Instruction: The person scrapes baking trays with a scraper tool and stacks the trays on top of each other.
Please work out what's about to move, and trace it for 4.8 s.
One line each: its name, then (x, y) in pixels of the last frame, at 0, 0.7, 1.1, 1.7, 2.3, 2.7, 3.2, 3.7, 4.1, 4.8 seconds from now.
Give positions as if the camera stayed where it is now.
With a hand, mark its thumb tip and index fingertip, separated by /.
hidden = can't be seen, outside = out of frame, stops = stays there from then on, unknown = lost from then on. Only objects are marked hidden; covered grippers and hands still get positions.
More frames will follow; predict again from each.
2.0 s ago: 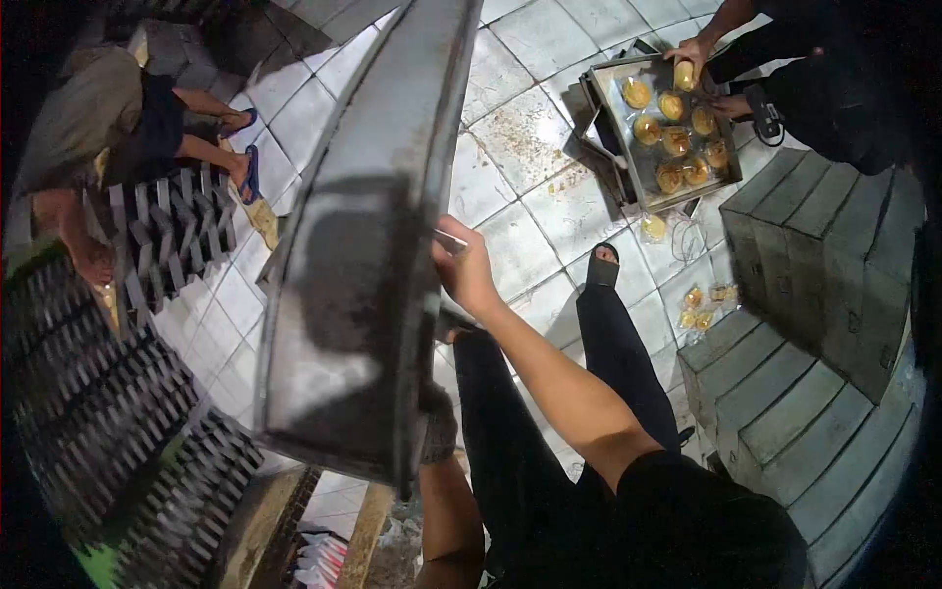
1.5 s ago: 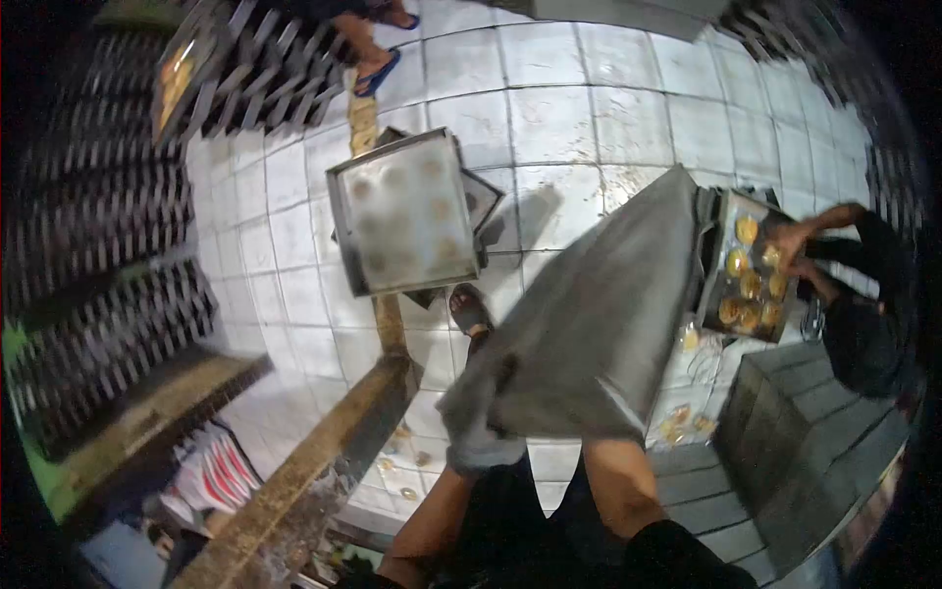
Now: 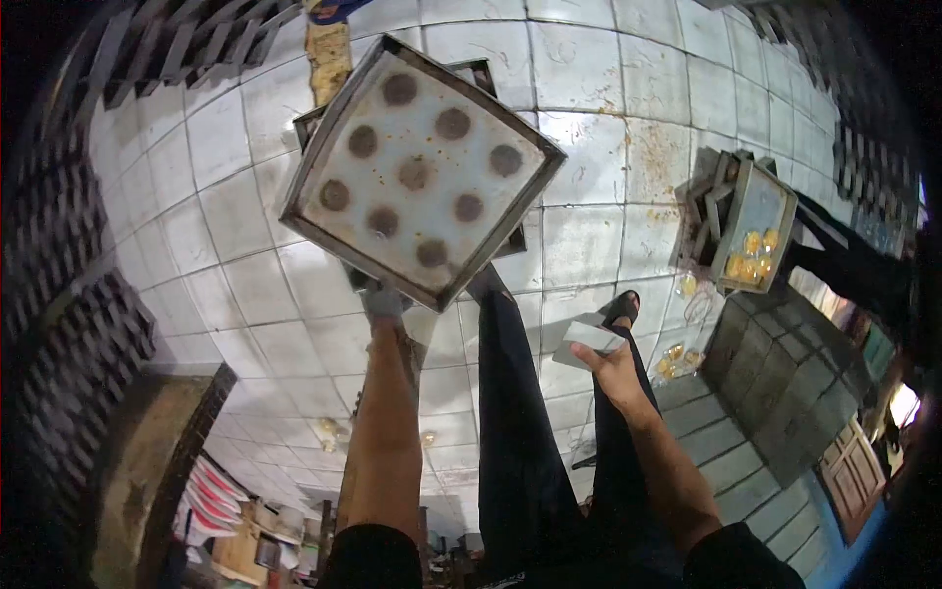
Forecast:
flat white scraper: (589, 346) (567, 337) (537, 291) (547, 329) (604, 337) (697, 358) (717, 347) (716, 350) (715, 350) (607, 299)
metal baking tray with dark round marks: (418, 172) (408, 176) (385, 187) (389, 185) (419, 177) (432, 175) stops
metal baking tray with rusty edges: (755, 228) (755, 228) (755, 228) (755, 228) (755, 228) (755, 228) (755, 228) (755, 228) (750, 245) (596, 252)
left hand: (384, 273)/(383, 271) (396, 279)/(397, 278) (394, 281)/(375, 268) (441, 349)/(429, 336) (447, 282)/(439, 272) (578, 343)/(568, 328) (740, 232)/(734, 217) (753, 233)/(737, 221) (745, 239)/(738, 233) (601, 314)/(587, 294)
right hand: (576, 343)/(576, 338) (557, 335)/(559, 326) (519, 287)/(529, 281) (544, 325)/(548, 310) (605, 336)/(603, 322) (699, 353)/(692, 348) (717, 347)/(713, 343) (719, 345)/(710, 343) (718, 348)/(709, 343) (612, 306)/(611, 292)

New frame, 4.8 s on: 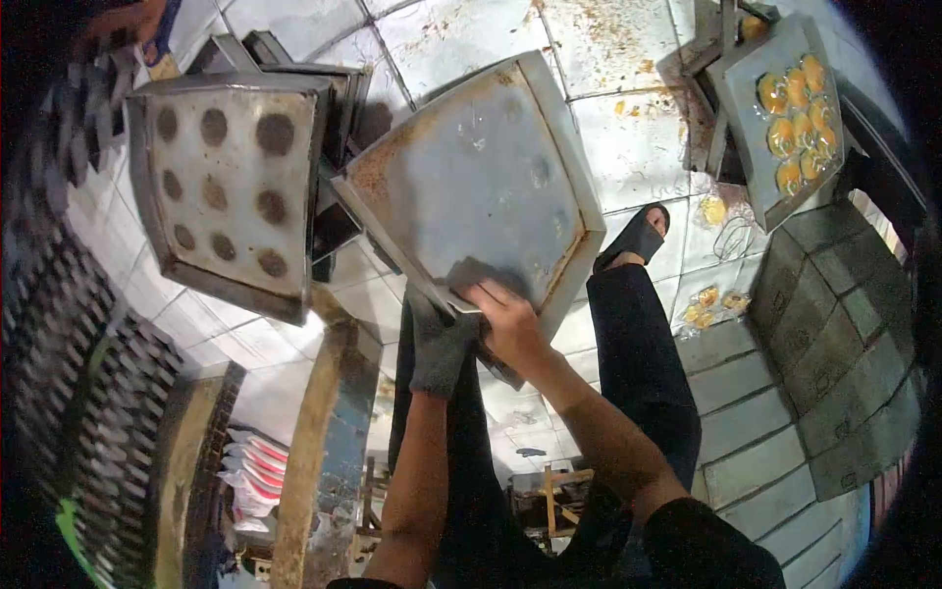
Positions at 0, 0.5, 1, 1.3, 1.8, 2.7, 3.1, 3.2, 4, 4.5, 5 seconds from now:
flat white scraper: (468, 299) (494, 224) (466, 155) (486, 135) (538, 85) (538, 327) outside hidden hidden outside outside
metal baking tray with rusty edges: (471, 206) (463, 191) (473, 190) (472, 189) (472, 184) (495, 207) hidden hidden hidden (136, 441) (175, 233)
left hand: (473, 319)/(450, 286) (452, 299)/(419, 271) (460, 301)/(432, 275) (459, 296)/(438, 275) (460, 292)/(429, 277) (463, 318)/(451, 298) unknown
right hand: (485, 308)/(473, 287) (517, 226)/(507, 208) (479, 183)/(468, 166) (492, 158)/(485, 135) (540, 104)/(540, 93) (532, 341)/(530, 321) outside unknown

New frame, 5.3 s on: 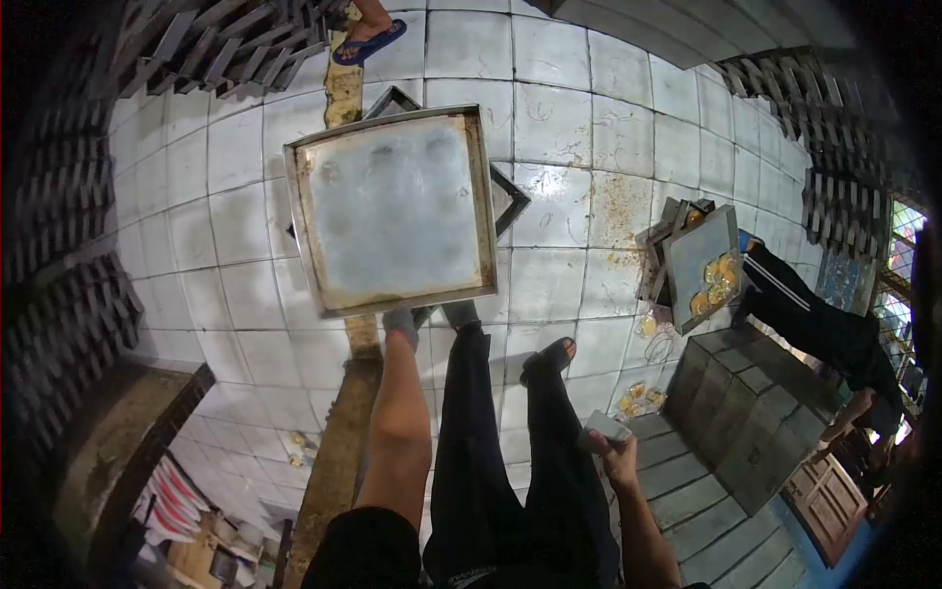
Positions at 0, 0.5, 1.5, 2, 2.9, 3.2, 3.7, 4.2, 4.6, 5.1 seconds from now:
flat white scraper: (605, 433) (601, 434) outside hidden outside (688, 495) (679, 398) (683, 375) (684, 377) (610, 358)
metal baking tray with faint yellow marks: (704, 268) (704, 268) (704, 268) (704, 268) (704, 268) (704, 268) (704, 268) (704, 268) (701, 281) (613, 310)
left hand: (406, 299)/(411, 298) (456, 365)/(457, 360) outside outside outside (693, 557)/(693, 532) (691, 346)/(682, 339) (687, 298)/(684, 296) (695, 298)/(685, 295) (604, 360)/(587, 339)
right hand: (595, 434)/(597, 432) (607, 430)/(607, 417) outside unknown

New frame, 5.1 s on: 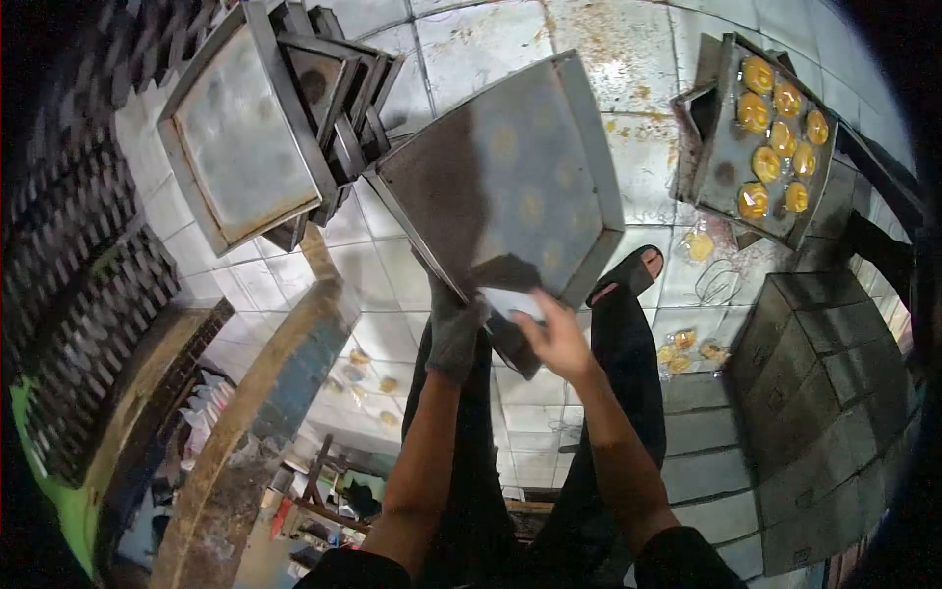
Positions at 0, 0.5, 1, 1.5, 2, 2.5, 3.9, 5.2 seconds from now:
flat white scraper: (509, 305) (467, 192) (475, 189) (435, 166) (485, 274) (502, 259) outside (290, 408)
metal baking tray with faint yellow marks: (500, 206) (434, 193) (443, 184) (449, 188) (459, 188) (471, 197) (198, 583) (189, 155)
left hand: (487, 308)/(463, 264) (431, 273)/(411, 251) (423, 273)/(408, 259) (429, 281)/(416, 263) (422, 276)/(411, 262) (437, 279)/(420, 256) outside (216, 213)/(228, 198)
right hand: (522, 317)/(525, 297) (470, 219)/(464, 206) (490, 197)/(483, 186) (448, 173)/(446, 165) (507, 272)/(504, 259) (507, 284)/(512, 263) outside (272, 395)/(303, 384)

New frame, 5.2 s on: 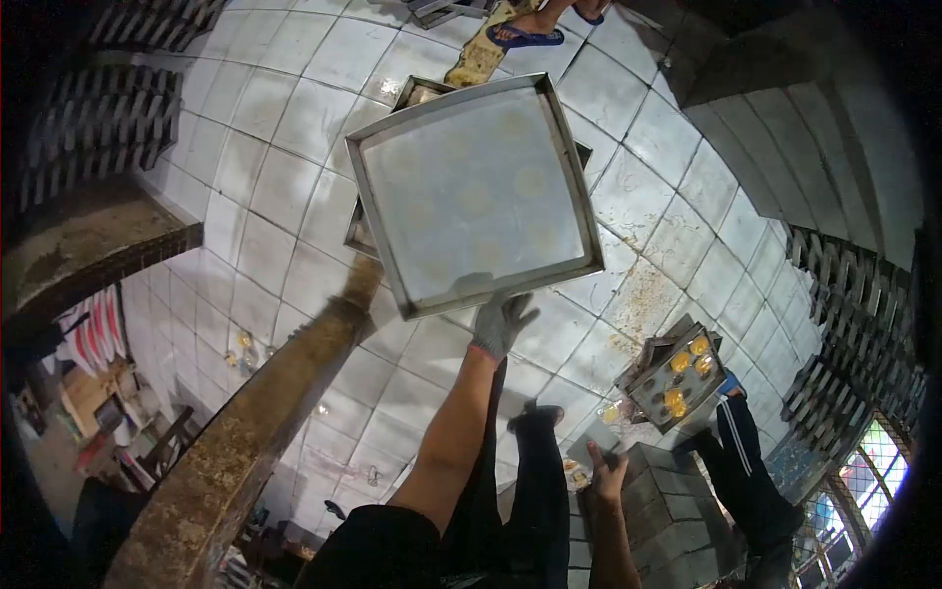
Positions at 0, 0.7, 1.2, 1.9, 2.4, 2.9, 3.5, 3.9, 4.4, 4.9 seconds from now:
flat white scraper: (596, 448) (496, 331) (530, 324) (562, 271) (606, 407) (612, 459) (611, 452) (618, 447) (609, 459) (561, 396)
metal baking tray with faint yellow marks: (474, 194) (474, 194) (472, 197) (469, 191) (452, 192) stops
metal baking tray with dark spots and a yellow smear: (679, 377) (679, 377) (679, 377) (679, 377) (679, 377) (679, 377) (667, 388) (671, 380) (623, 384) (551, 348)
plastic-wrapped yellow bun: hidden hidden hidden hidden hidden hidden hidden (688, 410) (660, 402) (599, 356)
left hand: (505, 293)/(514, 289) (379, 245)/(380, 238) (383, 264)/(390, 264) (422, 292)/(412, 280) (571, 358)/(565, 337) (643, 393)/(644, 383) (670, 375)/(671, 365) (662, 368)/(660, 356) (609, 414)/(605, 390) (527, 399)/(514, 370)
right hand: (593, 442)/(596, 439) (507, 335)/(506, 327) (528, 325)/(531, 315) (563, 260)/(566, 259) (601, 409)/(603, 406) (615, 458)/(610, 454) (615, 451)/(608, 449) (615, 448)/(610, 445) (608, 460)/(605, 452) (564, 402)/(564, 397)

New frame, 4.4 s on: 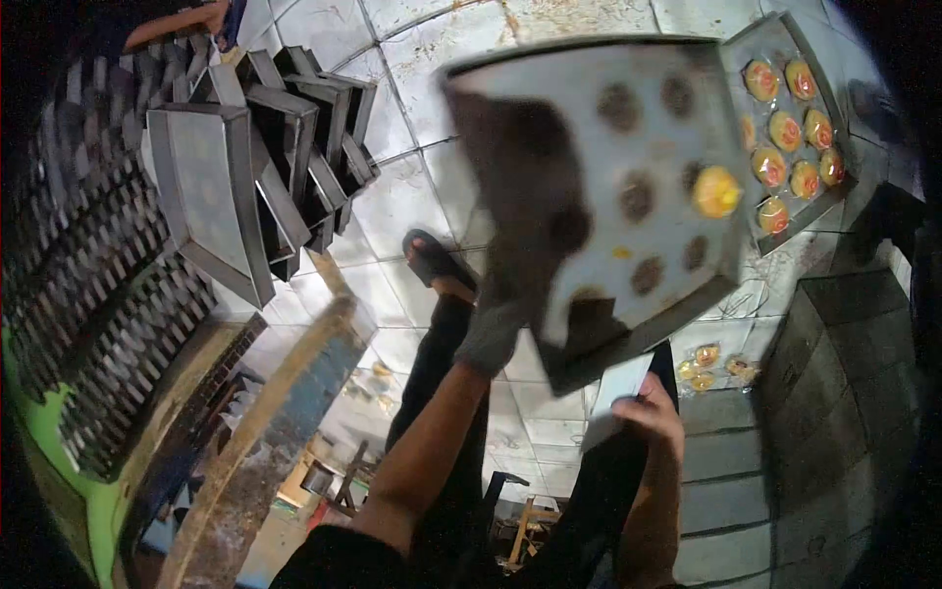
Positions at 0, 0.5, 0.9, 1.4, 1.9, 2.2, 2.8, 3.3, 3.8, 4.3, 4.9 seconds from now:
flat white scraper: (618, 398) (442, 300) (631, 295) outside hidden hidden hidden hidden hidden hidden hidden
metal baking tray with dark spots and a yellow smear: (603, 199) (444, 223) (488, 232) (464, 461) hidden hidden hidden hidden hidden hidden hidden
plastic-wrapped yellow bun: (715, 191) (519, 179) (626, 196) (785, 495) hidden hidden hidden hidden hidden hidden hidden
left hand: (545, 295)/(522, 242) (414, 325)/(393, 292) (427, 358)/(407, 321) (355, 558)/(320, 494) unknown
right hand: (608, 404)/(605, 381) (447, 310)/(456, 297) (630, 277)/(630, 267) outside/(749, 586) unknown

